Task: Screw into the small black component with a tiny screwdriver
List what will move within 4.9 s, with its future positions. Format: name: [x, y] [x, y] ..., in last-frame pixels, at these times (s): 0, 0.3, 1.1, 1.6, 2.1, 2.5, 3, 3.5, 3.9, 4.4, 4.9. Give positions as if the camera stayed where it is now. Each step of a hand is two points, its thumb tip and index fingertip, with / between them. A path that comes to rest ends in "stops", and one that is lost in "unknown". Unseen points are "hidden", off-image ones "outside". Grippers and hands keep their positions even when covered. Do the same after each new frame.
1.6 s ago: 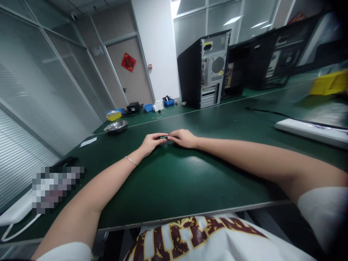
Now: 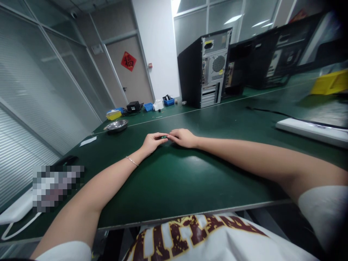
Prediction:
left hand: [168, 140]/[168, 135] [168, 138]/[169, 134] [167, 138]/[167, 132] [165, 135]/[167, 133] [166, 136]/[167, 133] [164, 134]/[166, 132] [167, 138]/[169, 143] [167, 138]/[168, 138] [169, 146]/[169, 139] [168, 145]/[168, 136] [168, 143]/[167, 135]
right hand: [168, 137]/[170, 141] [168, 136]/[170, 139] [169, 134]/[172, 139] [169, 135]/[172, 140] [169, 134]/[171, 140] [169, 132]/[171, 139] [169, 132]/[172, 139] [169, 134]/[171, 138] [171, 145]/[171, 141] [171, 145]/[172, 142] [170, 140]/[171, 135]

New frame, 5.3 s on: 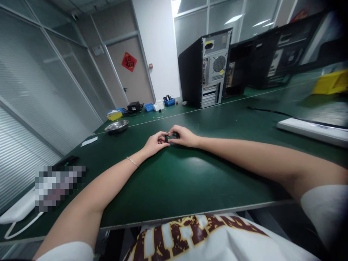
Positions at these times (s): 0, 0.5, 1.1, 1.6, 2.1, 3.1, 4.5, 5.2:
small black plastic component: [166, 138] [166, 139] [165, 138] [164, 137] [165, 137] [162, 135] [164, 137] [158, 135]
left hand: [171, 145]/[170, 136] [171, 146]/[169, 137] [169, 141]/[168, 134] [165, 140]/[168, 134] [166, 140]/[168, 135] [167, 137]/[167, 132] [168, 140]/[170, 136] [163, 135]/[160, 132]
right hand: [169, 141]/[170, 136] [169, 141]/[169, 137] [169, 142]/[167, 140] [171, 138]/[168, 137] [171, 139]/[166, 138] [169, 134]/[170, 137] stops

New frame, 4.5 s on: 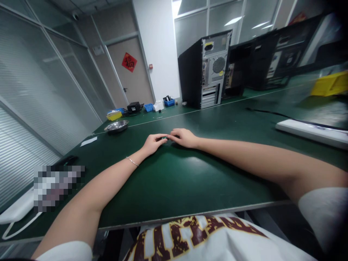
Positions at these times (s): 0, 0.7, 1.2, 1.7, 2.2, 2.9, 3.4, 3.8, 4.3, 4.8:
small black plastic component: [164, 138] [157, 135] [161, 134] [163, 135] [164, 135] [164, 137] [165, 139] [168, 141] [165, 141] [161, 137]
left hand: [168, 140]/[169, 136] [163, 136]/[159, 133] [166, 136]/[166, 133] [165, 137]/[167, 133] [164, 136]/[168, 133] [167, 138]/[170, 135] [164, 138]/[168, 139] [168, 141]/[172, 142] [171, 143]/[169, 139] [163, 140]/[163, 135]

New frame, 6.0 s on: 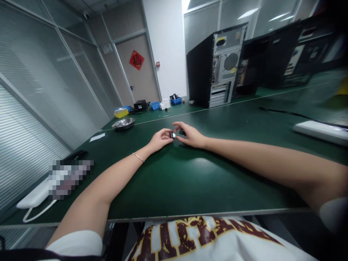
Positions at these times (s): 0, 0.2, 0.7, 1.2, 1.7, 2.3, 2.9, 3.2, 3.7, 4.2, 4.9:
left hand: [173, 141]/[172, 132] [175, 142]/[173, 133] [175, 141]/[174, 134] [171, 139]/[172, 133] [170, 140]/[171, 135] [171, 135]/[172, 133] [170, 135]/[171, 134] [170, 135]/[171, 135] [171, 134]/[173, 134] [172, 135]/[174, 134] [174, 135]/[174, 133]
right hand: [177, 138]/[172, 126] [177, 138]/[172, 126] [177, 139]/[171, 129] [177, 138]/[171, 128] [177, 138]/[172, 132] [177, 137]/[173, 134] [176, 137]/[173, 136] [176, 138]/[173, 138] [176, 135]/[174, 135] [175, 136]/[175, 137] [176, 141]/[177, 143]

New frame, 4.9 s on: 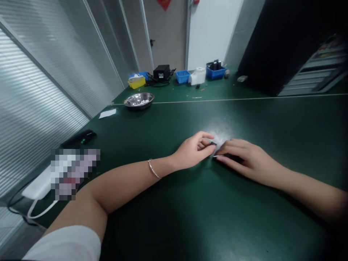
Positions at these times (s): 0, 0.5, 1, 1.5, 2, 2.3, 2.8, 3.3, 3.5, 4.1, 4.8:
small black plastic component: [209, 145] [211, 147] [206, 144] [208, 140] [227, 156] [228, 160] [224, 156] [225, 157] [223, 156] [227, 160] [223, 154]
small screwdriver with dark green handle: [226, 156] [227, 156] [226, 155] [230, 149] [262, 164] [269, 162] [261, 164] [260, 164] [261, 166] stops
tiny green circuit board: hidden hidden hidden hidden hidden [232, 162] [228, 159] [229, 158] [227, 157] [229, 162] hidden
left hand: [215, 148]/[215, 141] [216, 148]/[216, 145] [214, 147]/[214, 143] [211, 141]/[216, 135] [231, 154]/[232, 152] [235, 160]/[235, 158] [231, 160]/[228, 156] [229, 157]/[225, 156] [227, 155]/[223, 155] [229, 161]/[223, 158] [227, 156]/[225, 152]
right hand: [219, 160]/[216, 160] [219, 160]/[215, 160] [219, 159]/[215, 160] [226, 151]/[218, 153] [248, 160]/[238, 168] [256, 160]/[238, 159] [251, 167]/[235, 158] [255, 169]/[237, 155] [256, 171]/[236, 159] [254, 173]/[237, 162] [256, 173]/[238, 163]

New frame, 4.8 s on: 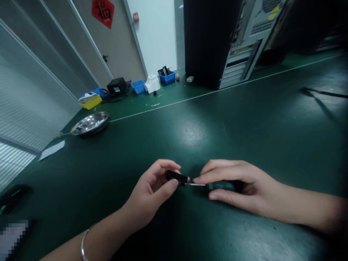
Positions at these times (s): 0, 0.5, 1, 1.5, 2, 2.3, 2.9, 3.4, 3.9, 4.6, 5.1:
small black plastic component: [177, 177] [177, 173] [177, 179] [180, 179] [180, 184] [183, 187] [179, 180] [175, 185] [178, 193] [171, 177] [172, 165]
small screwdriver with dark green handle: [212, 186] [211, 182] [211, 182] [211, 184] [211, 186] [212, 189] [211, 182] [211, 181] [210, 180] [216, 195] [198, 205]
tiny green circuit board: hidden hidden [180, 179] hidden hidden hidden hidden hidden [188, 208] [188, 208] hidden
left hand: [179, 179]/[179, 171] [180, 181]/[182, 165] [181, 182]/[187, 172] [178, 179]/[186, 173] [183, 183]/[189, 180] [185, 188]/[191, 183] [178, 178]/[179, 174] [187, 192]/[186, 176] [186, 197]/[192, 187] [180, 179]/[179, 173] [176, 168]/[174, 161]
right hand: [210, 196]/[192, 186] [209, 186]/[196, 182] [209, 188]/[195, 183] [209, 189]/[195, 186] [209, 193]/[194, 190] [211, 197]/[196, 193] [209, 188]/[196, 184] [208, 186]/[196, 182] [209, 185]/[195, 180] [208, 205]/[201, 201] [198, 208]/[191, 209]

